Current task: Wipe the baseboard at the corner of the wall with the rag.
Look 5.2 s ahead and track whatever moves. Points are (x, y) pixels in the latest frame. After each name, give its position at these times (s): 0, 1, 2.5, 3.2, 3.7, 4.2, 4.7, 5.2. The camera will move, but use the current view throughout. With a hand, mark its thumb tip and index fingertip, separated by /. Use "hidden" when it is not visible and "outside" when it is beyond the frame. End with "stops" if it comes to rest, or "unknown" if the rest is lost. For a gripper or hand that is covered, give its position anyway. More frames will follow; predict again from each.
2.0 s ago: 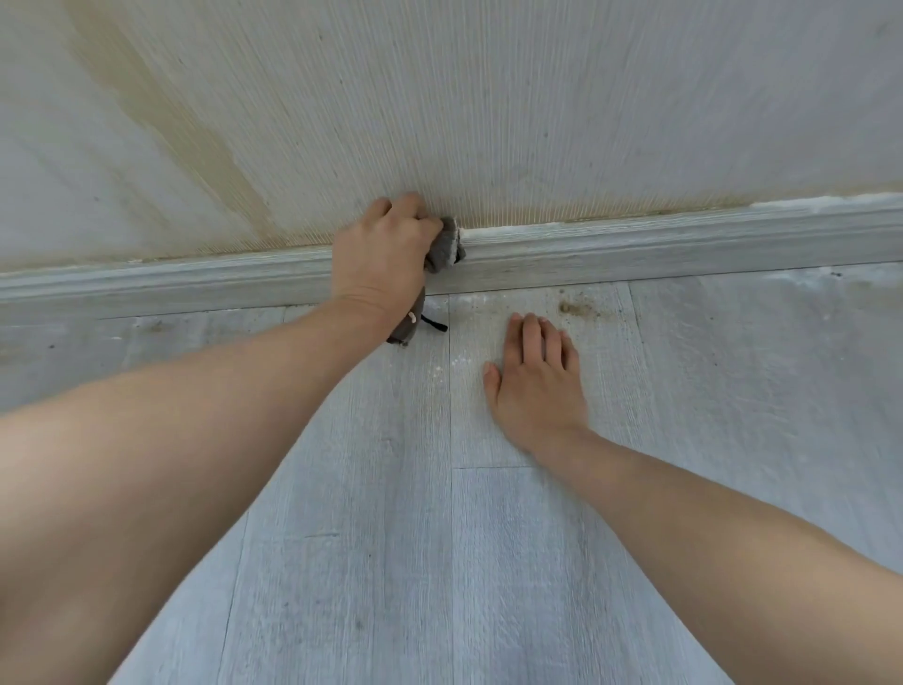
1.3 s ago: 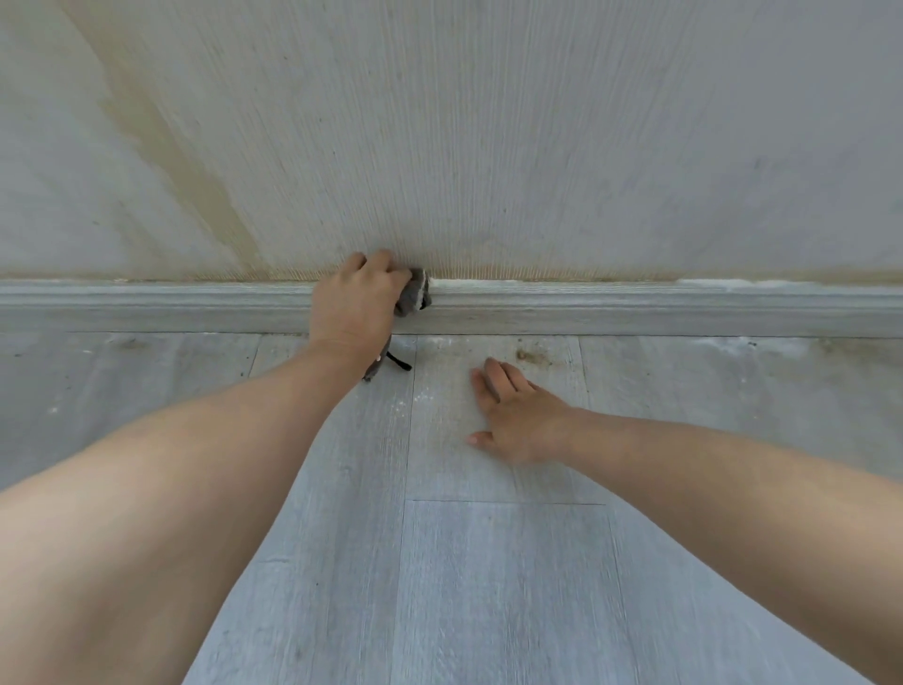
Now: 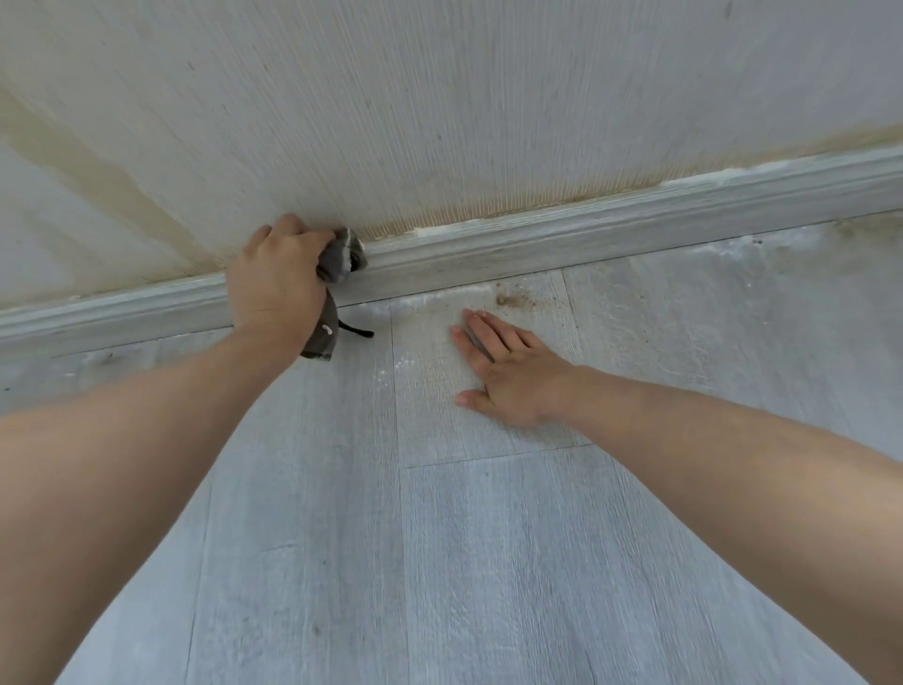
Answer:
gray rag with black trim: (333, 267) (426, 254) (383, 258) (437, 246) (416, 250) (430, 248) (534, 235) (507, 244)
left hand: (318, 248)/(325, 238) (403, 232)/(411, 222) (355, 253)/(362, 245) (410, 232)/(414, 219) (383, 255)/(389, 246) (405, 246)/(413, 231) (484, 245)/(494, 233) (474, 230)/(488, 219)
right hand: (458, 391)/(455, 322) (457, 391)/(455, 321) (555, 340)/(584, 278) stops

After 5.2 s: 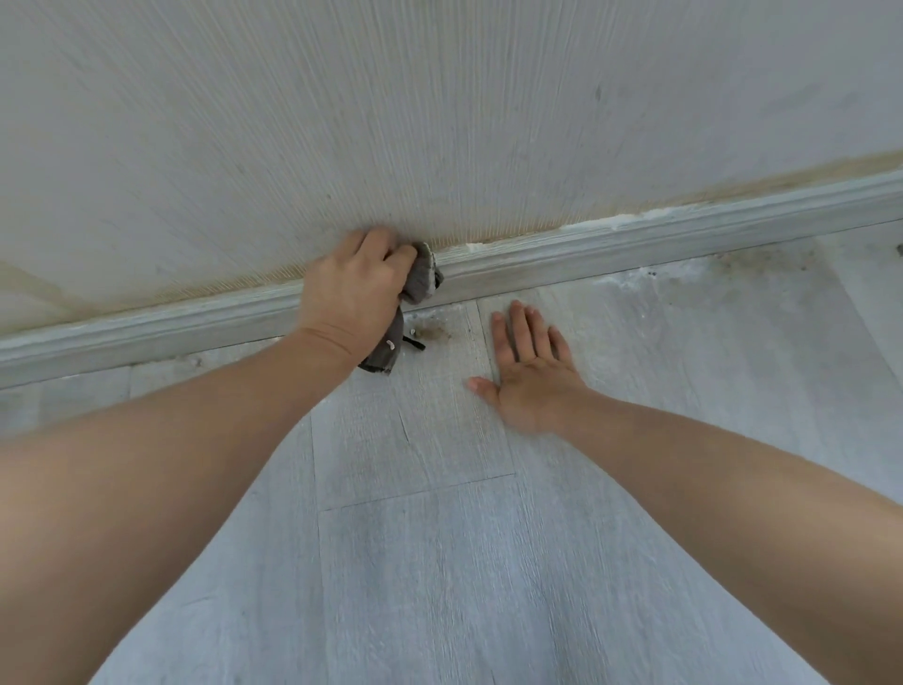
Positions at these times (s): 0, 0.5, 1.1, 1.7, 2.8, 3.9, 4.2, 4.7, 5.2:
gray rag with black trim: (415, 285) (416, 286) (418, 289) (417, 288) (422, 279) (449, 276) (513, 262) (479, 264) (510, 259)
left hand: (380, 273)/(394, 260) (384, 260)/(395, 267) (378, 271)/(392, 273) (379, 280)/(393, 278) (404, 274)/(408, 269) (435, 264)/(437, 246) (500, 255)/(491, 252) (470, 247)/(467, 243) (493, 246)/(493, 238)
right hand: (470, 375)/(498, 313) (468, 373)/(497, 309) (468, 376)/(495, 311) (468, 375)/(496, 311) (536, 380)/(513, 316) (597, 340)/(589, 280) (598, 340)/(587, 282) (597, 341)/(587, 283) (622, 346)/(596, 286)

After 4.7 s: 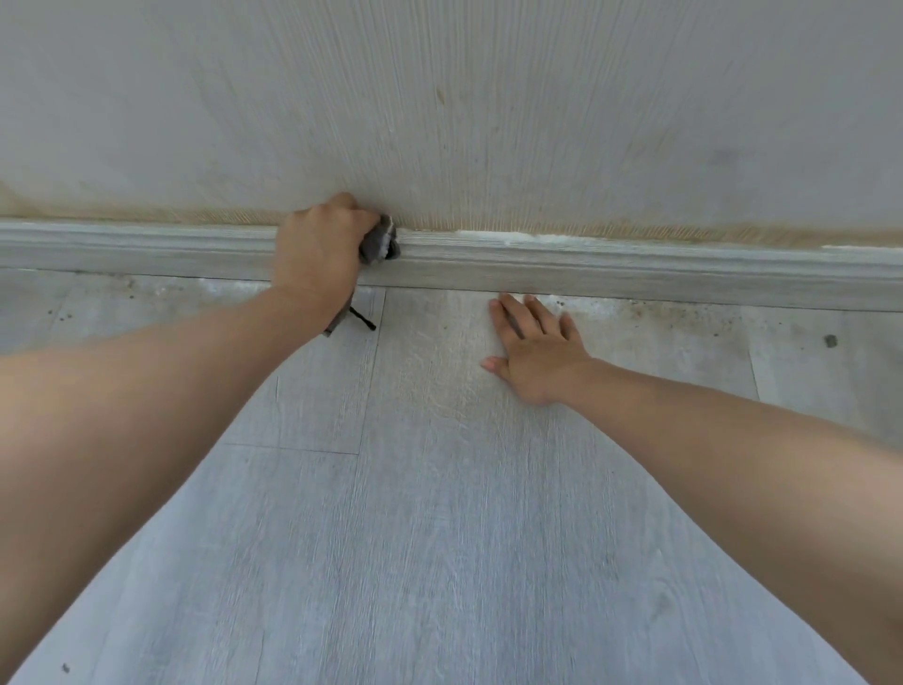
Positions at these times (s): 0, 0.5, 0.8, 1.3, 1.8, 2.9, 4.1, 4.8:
gray rag with black trim: (371, 249) (401, 251) (400, 254) (445, 260) (462, 257) (414, 246) (420, 249) (455, 253)
left hand: (359, 230)/(367, 227) (381, 233)/(391, 228) (371, 252)/(387, 241) (419, 252)/(430, 244) (436, 250)/(445, 240) (396, 233)/(402, 222) (401, 236)/(405, 233) (440, 237)/(444, 227)
right hand: (484, 354)/(495, 298) (499, 363)/(498, 301) (513, 385)/(525, 312) (510, 386)/(522, 311) (558, 381)/(564, 315) stops

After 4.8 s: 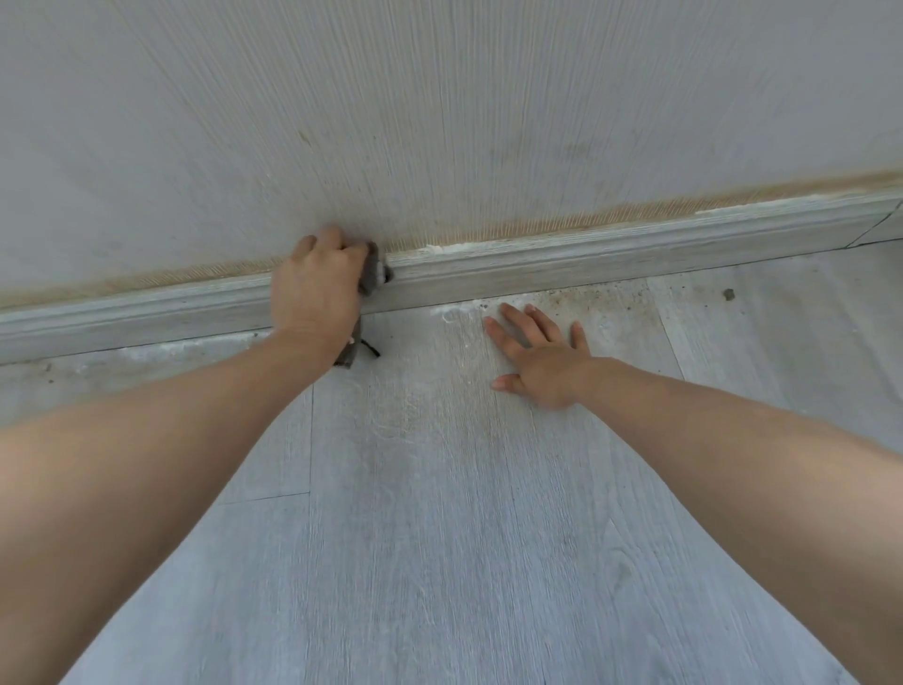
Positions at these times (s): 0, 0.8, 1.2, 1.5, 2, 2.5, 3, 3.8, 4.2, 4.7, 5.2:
gray rag with black trim: (368, 278) (424, 272) (372, 275) (466, 268) (398, 339) (379, 345) (387, 338) (350, 344) (306, 329) (19, 351) outside
left hand: (349, 266)/(353, 256) (394, 262)/(398, 255) (345, 264)/(353, 255) (441, 255)/(446, 248) (390, 322)/(399, 320) (359, 306)/(362, 292) (394, 254)/(403, 275) (267, 294)/(256, 302) (162, 337)/(153, 332) outside outside
right hand: (494, 382)/(487, 317) (496, 381)/(489, 316) (495, 381)/(488, 317) (496, 382)/(487, 316) (476, 365)/(476, 303) (393, 327)/(398, 301) (387, 326)/(364, 279) (337, 332)/(345, 306) (281, 318)/(286, 300) (9, 329)/outside outside

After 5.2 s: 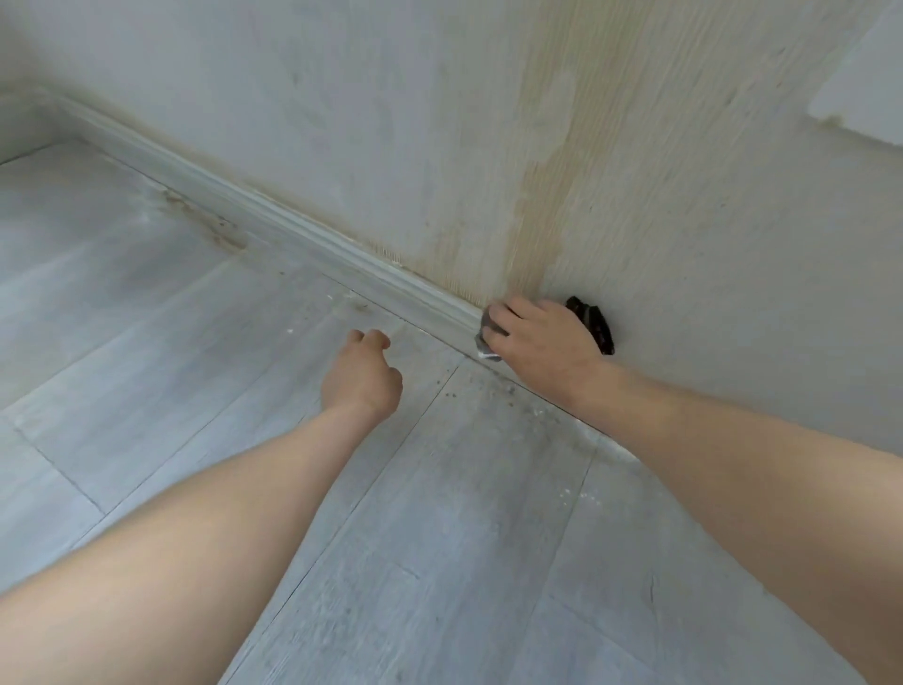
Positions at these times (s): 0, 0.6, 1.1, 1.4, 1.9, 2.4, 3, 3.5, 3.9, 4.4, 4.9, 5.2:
gray rag with black trim: (494, 331) (438, 280) (413, 277) (366, 249) (365, 246) (387, 262) (427, 281) (475, 309) (467, 302) (459, 299) (480, 309) (523, 334)
left hand: (383, 364)/(380, 335) (284, 370)/(291, 341) (282, 356)/(270, 328) (283, 357)/(270, 328) (278, 358)/(265, 327) (276, 357)/(264, 327) (297, 366)/(287, 334) (376, 395)/(368, 355) stops
right hand: (527, 358)/(511, 348) (432, 311)/(439, 310) (403, 313)/(398, 300) (349, 287)/(359, 290) (349, 286)/(352, 282) (372, 298)/(369, 290) (407, 329)/(407, 322) (455, 346)/(453, 337) (449, 350)/(440, 335) (449, 353)/(434, 334) (458, 353)/(457, 346) (501, 369)/(493, 355)

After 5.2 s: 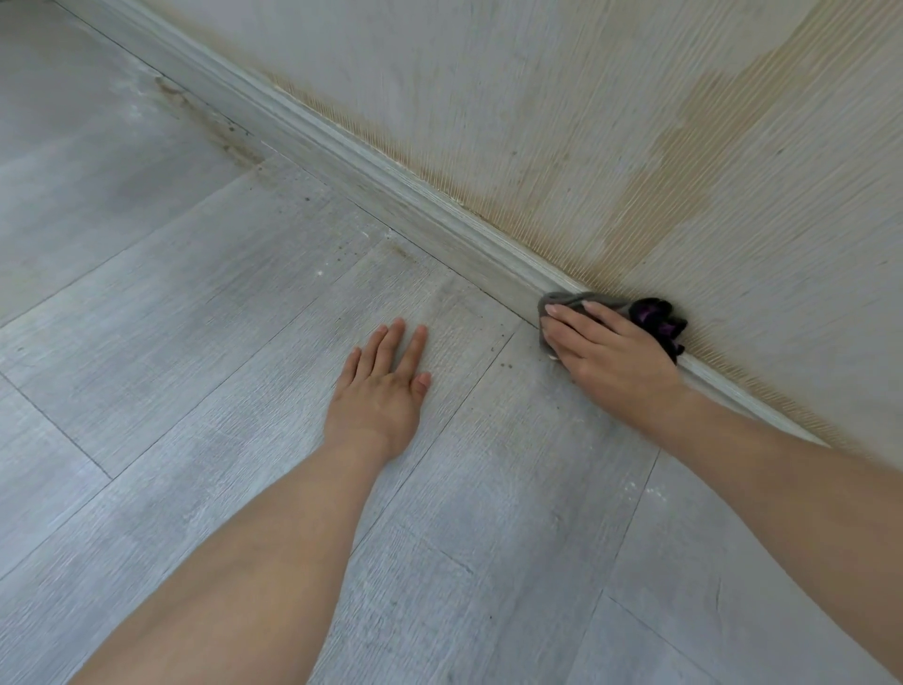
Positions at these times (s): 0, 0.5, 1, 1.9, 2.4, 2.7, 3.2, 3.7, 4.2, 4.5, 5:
gray rag with black trim: (604, 302) (596, 297) (687, 354) (680, 345) (701, 358) (639, 324) (755, 406) (738, 392) (789, 427) (763, 414) (831, 459)
left hand: (423, 363)/(417, 316) (424, 363)/(416, 317) (501, 438)/(498, 382) (503, 439)/(502, 383) (504, 441)/(503, 385) (503, 440)/(502, 385) (556, 477)/(549, 411) (596, 514)/(592, 446) (597, 516)/(592, 447) (612, 517)/(609, 448) (689, 586)/(692, 513)
right hand: (574, 342)/(560, 323) (563, 340)/(550, 318) (657, 402)/(633, 371) (647, 385)/(622, 359) (673, 396)/(648, 370) (606, 377)/(589, 361) (739, 458)/(699, 416) (706, 454)/(681, 419) (771, 498)/(741, 464) (738, 476)/(703, 433) (800, 518)/(771, 478)

